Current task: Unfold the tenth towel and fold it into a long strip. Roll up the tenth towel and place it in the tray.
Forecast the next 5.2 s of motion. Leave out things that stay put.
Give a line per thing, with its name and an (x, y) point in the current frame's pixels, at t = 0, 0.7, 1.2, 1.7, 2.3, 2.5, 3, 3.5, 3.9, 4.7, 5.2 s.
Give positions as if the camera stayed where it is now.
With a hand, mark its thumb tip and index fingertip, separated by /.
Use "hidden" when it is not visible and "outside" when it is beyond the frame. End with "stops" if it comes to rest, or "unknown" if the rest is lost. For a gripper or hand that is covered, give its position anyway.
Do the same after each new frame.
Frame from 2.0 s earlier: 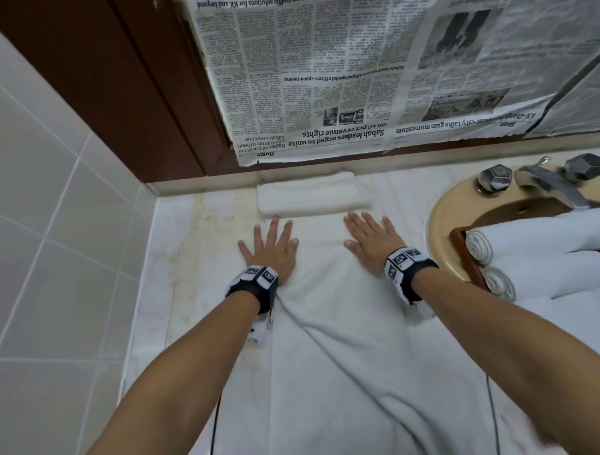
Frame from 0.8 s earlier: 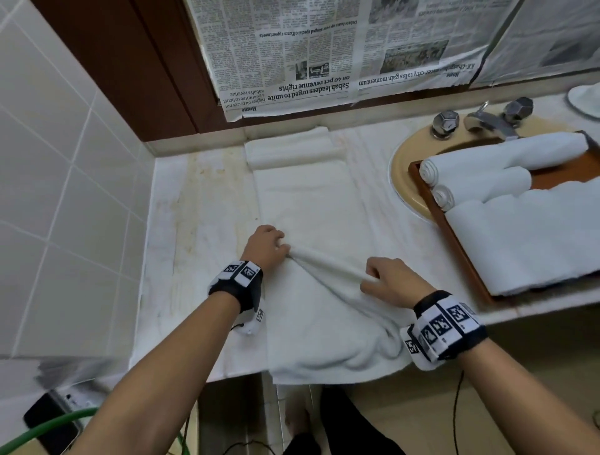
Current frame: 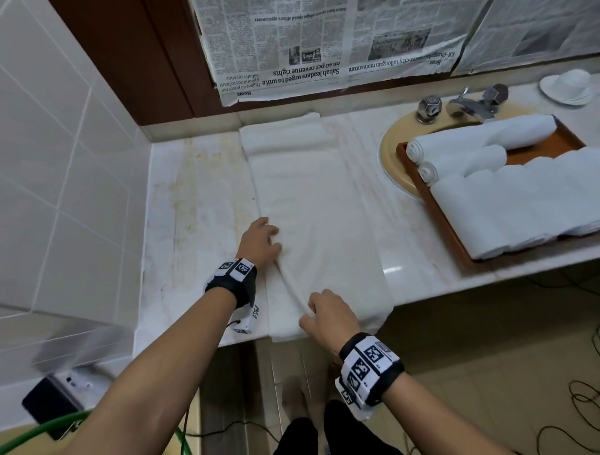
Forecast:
off-white towel: (309, 228) (302, 228) (311, 227) (312, 223) (308, 198) (309, 210) (310, 211) (311, 213) (313, 217) (311, 214) (318, 208)
left hand: (276, 245)/(274, 232) (290, 244)/(282, 227) (280, 231)/(271, 212) (290, 194)/(283, 178) (308, 220)/(303, 203) (279, 223)/(274, 205) (284, 251)/(276, 230) (283, 278)/(276, 255) (301, 337)/(298, 310) (290, 309)/(298, 302) (305, 301)/(299, 295)
right hand: (305, 313)/(311, 312) (325, 250)/(324, 232) (345, 224)/(346, 202) (317, 191)/(313, 173) (318, 219)/(313, 203) (340, 215)/(340, 196) (341, 245)/(342, 222) (358, 276)/(357, 251) (373, 324)/(366, 304) (375, 305)/(372, 294) (373, 281)/(372, 281)

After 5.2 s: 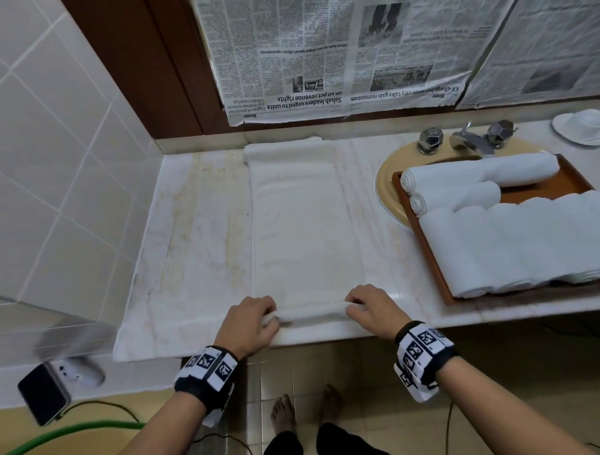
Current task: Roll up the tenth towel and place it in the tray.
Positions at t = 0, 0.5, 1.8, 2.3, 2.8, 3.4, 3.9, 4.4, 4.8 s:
off-white towel: (302, 230) (303, 236) (297, 228) (298, 227) (299, 229) (302, 231) (305, 245) (305, 251) (313, 254)
left hand: (278, 320)/(275, 313) (268, 333)/(278, 319) (278, 288)/(278, 280) (292, 305)/(282, 293) (277, 277)/(280, 271) (293, 291)/(287, 276) (297, 294)/(294, 283) (306, 293)/(301, 282) (308, 297)/(301, 283)
right hand: (348, 307)/(348, 307) (352, 327)/(353, 313) (339, 280)/(337, 273) (346, 302)/(341, 291) (338, 275)/(334, 274) (334, 273)/(331, 267) (332, 281)/(335, 287) (333, 316)/(331, 292) (332, 284)/(329, 276)

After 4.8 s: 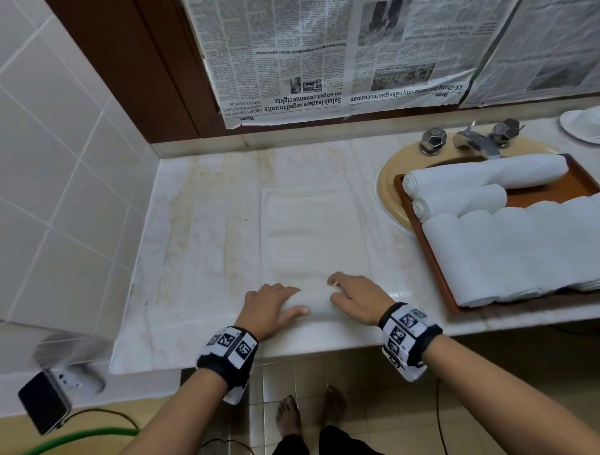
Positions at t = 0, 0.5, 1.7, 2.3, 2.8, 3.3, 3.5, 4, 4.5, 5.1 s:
off-white towel: (312, 263) (310, 270) (316, 272) (316, 281) (315, 272) (316, 286) (316, 281) (317, 267) (326, 286) (337, 304)
left hand: (308, 308)/(301, 292) (315, 326)/(300, 298) (317, 320)/(307, 289) (317, 318)/(304, 288) (314, 297)/(303, 265) (306, 283)/(305, 272) (313, 300)/(303, 271) (312, 263)/(297, 259) (310, 305)/(299, 272) (317, 326)/(310, 298)
right hand: (333, 294)/(329, 285) (326, 305)/(328, 291) (325, 305)/(322, 284) (328, 300)/(326, 285) (321, 291)/(323, 263) (324, 304)/(329, 274) (322, 292)/(326, 279) (329, 281)/(328, 243) (338, 309)/(350, 276) (350, 331)/(366, 302)

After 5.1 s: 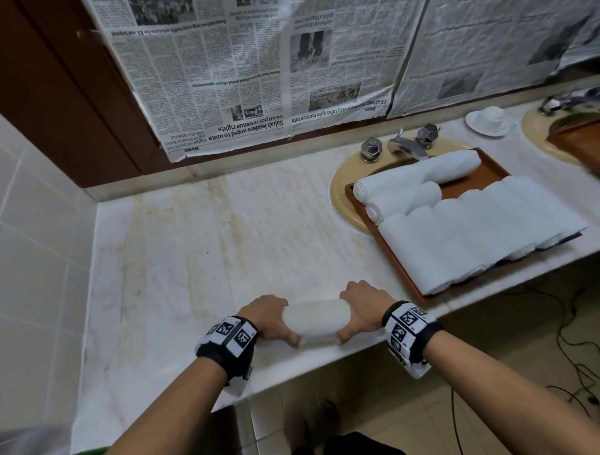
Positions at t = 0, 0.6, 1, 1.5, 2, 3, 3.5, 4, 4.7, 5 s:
off-white towel: (316, 319) (347, 294) (386, 270) (399, 268) (402, 253) (483, 171) (468, 177) stops
left hand: (302, 346)/(289, 319) (340, 323)/(333, 306) (390, 272)/(369, 266) (407, 270)/(394, 272) (405, 247)/(388, 237) (482, 178)/(462, 163) (458, 187)/(441, 181) (456, 187)/(443, 175) (446, 186)/(436, 175) (425, 201)/(420, 188)
right hand: (334, 344)/(343, 310) (383, 310)/(378, 276) (439, 280)/(434, 244) (454, 273)/(445, 239) (448, 265)/(442, 239) (528, 171)/(511, 155) (502, 173)/(485, 158) (500, 160)/(488, 152) (507, 175)/(508, 164) (495, 214)/(505, 199)

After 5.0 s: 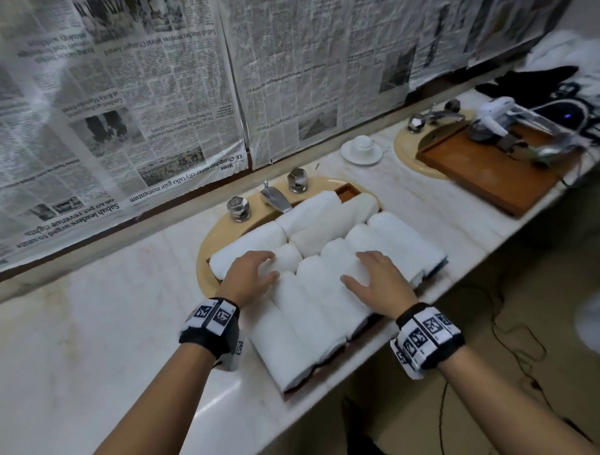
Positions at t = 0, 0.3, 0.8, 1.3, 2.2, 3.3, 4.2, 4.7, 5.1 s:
off-white towel: (334, 223) (334, 223) (334, 223) (328, 232) (265, 272) (108, 344) (12, 395) outside outside
wooden tray with rolled white towels: (323, 277) (323, 277) (323, 277) (309, 286) (265, 340) (149, 410) (67, 451) outside outside
left hand: (276, 272)/(273, 256) (239, 306)/(240, 286) (243, 325)/(230, 306) (230, 344)/(218, 318) (143, 404)/(132, 368) outside outside outside outside
right hand: (344, 276)/(358, 252) (329, 343)/(351, 318) (312, 376)/(348, 351) (307, 392)/(344, 365) outside/(301, 419) outside/(222, 439) outside/(156, 445) outside/(132, 445) outside/(111, 442)

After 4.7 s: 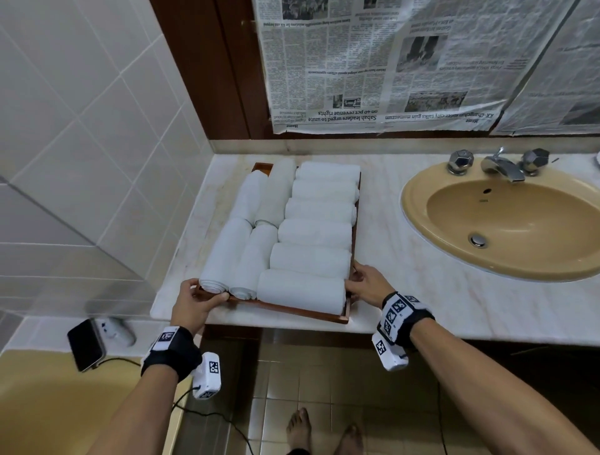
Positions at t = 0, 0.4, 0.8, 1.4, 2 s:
off-white towel: (276, 191) (255, 184) (253, 184) (236, 173) (228, 160)
wooden tray with rolled white towels: (289, 236) (272, 227) (270, 226) (253, 215) (245, 200)
left hand: (231, 295)/(204, 284) (227, 287)/(196, 280) (241, 293)/(181, 281) (263, 281)/(207, 280) (255, 265)/(202, 266)
right hand: (337, 284)/(338, 270) (317, 270)/(322, 261) (310, 315)/(329, 263) (295, 287)/(311, 245) (285, 270)/(302, 231)

